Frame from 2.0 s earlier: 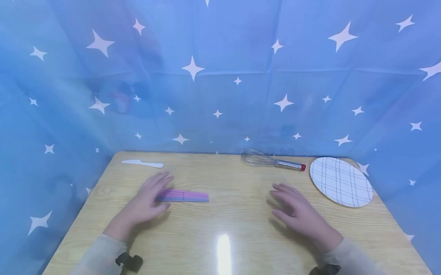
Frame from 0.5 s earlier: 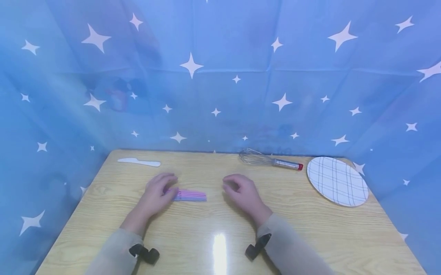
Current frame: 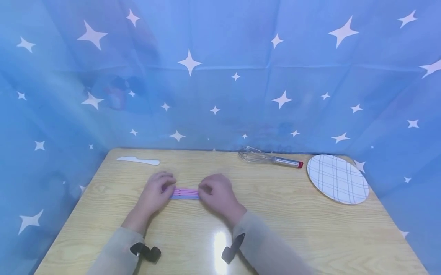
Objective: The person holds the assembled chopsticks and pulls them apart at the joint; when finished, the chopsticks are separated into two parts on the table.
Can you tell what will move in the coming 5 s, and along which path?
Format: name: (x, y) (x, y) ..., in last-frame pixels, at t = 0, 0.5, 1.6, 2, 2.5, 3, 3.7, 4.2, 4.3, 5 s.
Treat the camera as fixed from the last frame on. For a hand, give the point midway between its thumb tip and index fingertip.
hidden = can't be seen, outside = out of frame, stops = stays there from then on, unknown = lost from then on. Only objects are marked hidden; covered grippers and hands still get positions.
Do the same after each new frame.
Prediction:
pink chopstick handle half: hidden hidden hidden (167, 185) (169, 183) (172, 183) (194, 188) (220, 189) (225, 188) (231, 188)
pink chopstick tip half: (192, 189) (192, 189) (192, 189) (194, 185) (195, 183) (198, 183) (222, 188) (248, 189) (254, 188) (259, 189)
left hand: (180, 184) (180, 185) (183, 188) (183, 188) (183, 184) (185, 183) (208, 192) (234, 190) (239, 189) (244, 189)
right hand: (204, 189) (195, 188) (197, 189) (199, 185) (197, 183) (200, 184) (230, 191) (256, 191) (260, 190) (263, 190)

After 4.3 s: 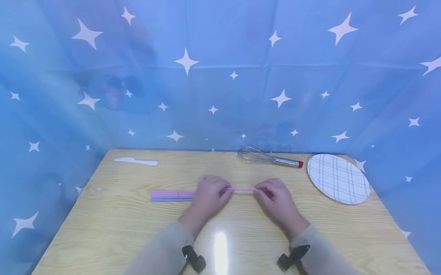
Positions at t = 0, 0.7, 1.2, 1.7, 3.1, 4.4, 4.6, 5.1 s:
pink chopstick tip half: (253, 189) (259, 189) (258, 188) (260, 188) stops
right hand: (260, 191) (263, 190) (263, 189) (264, 189) (269, 187) stops

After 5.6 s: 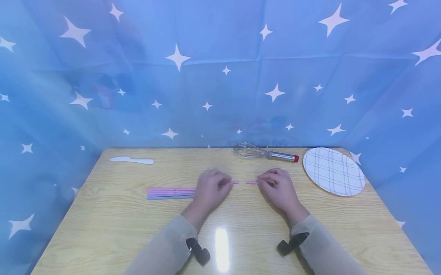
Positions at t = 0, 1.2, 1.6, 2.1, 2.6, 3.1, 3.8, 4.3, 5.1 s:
pink chopstick handle half: (161, 189) (161, 189) (161, 189) (161, 189) (159, 189) (159, 189) (160, 186) (165, 187) (186, 190)
pink chopstick tip half: (186, 189) (186, 189) (186, 189) (186, 189) (182, 189) (183, 189) (184, 185) (189, 186) (211, 189)
left hand: (238, 182) (196, 181) (171, 185) (173, 188) (173, 188) (174, 189) (172, 186) (178, 187) (199, 191)
right hand: (264, 181) (221, 182) (195, 189) (186, 189) (185, 190) (186, 190) (185, 185) (188, 187) (209, 190)

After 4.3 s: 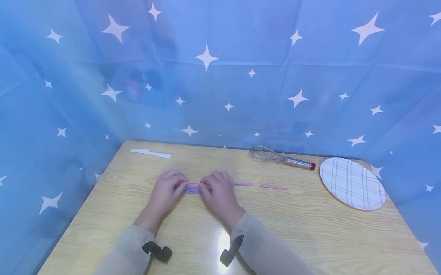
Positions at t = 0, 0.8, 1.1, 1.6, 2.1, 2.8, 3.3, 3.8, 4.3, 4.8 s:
pink chopstick handle half: (181, 182) (201, 187) (211, 188) (229, 189) (244, 193) (242, 193) (240, 192) (238, 192) stops
pink chopstick tip half: (206, 183) (228, 188) (238, 189) (256, 192) (272, 196) (272, 196) (275, 194) stops
left hand: (194, 183) (215, 189) (224, 189) (241, 190) (258, 193) (257, 195) (254, 192) (253, 193) (252, 190) (251, 188)
right hand: (204, 184) (224, 189) (235, 189) (253, 192) (269, 196) (269, 197) (271, 194) (273, 193) stops

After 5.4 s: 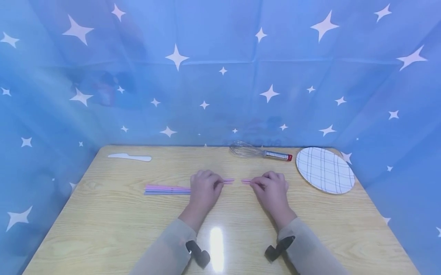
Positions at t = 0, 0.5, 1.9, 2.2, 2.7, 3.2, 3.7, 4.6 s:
left hand: (228, 182) (229, 182) (193, 178) (175, 182) (171, 187) (172, 188) (172, 189) (178, 187)
right hand: (256, 184) (256, 183) (215, 184) (202, 186) (185, 188) (185, 189) (186, 189) (190, 185)

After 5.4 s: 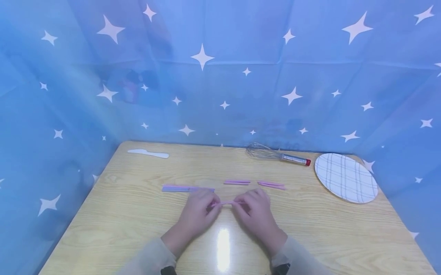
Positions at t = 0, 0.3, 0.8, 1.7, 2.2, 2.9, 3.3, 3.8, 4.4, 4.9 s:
pink chopstick handle half: (214, 203) (221, 211) (222, 216) (221, 212) (226, 207) (235, 193) (236, 187) stops
pink chopstick tip half: (240, 203) (248, 214) (249, 217) (256, 212) (266, 203) (276, 191) (274, 189) (274, 186) (274, 187) hidden
left hand: (226, 205) (233, 213) (235, 218) (235, 214) (242, 208) (250, 193) (251, 187) (249, 185) (253, 178) (250, 175)
right hand: (238, 204) (246, 215) (250, 218) (255, 214) (264, 205) (274, 192) (274, 191) (273, 187) (272, 186) (256, 185)

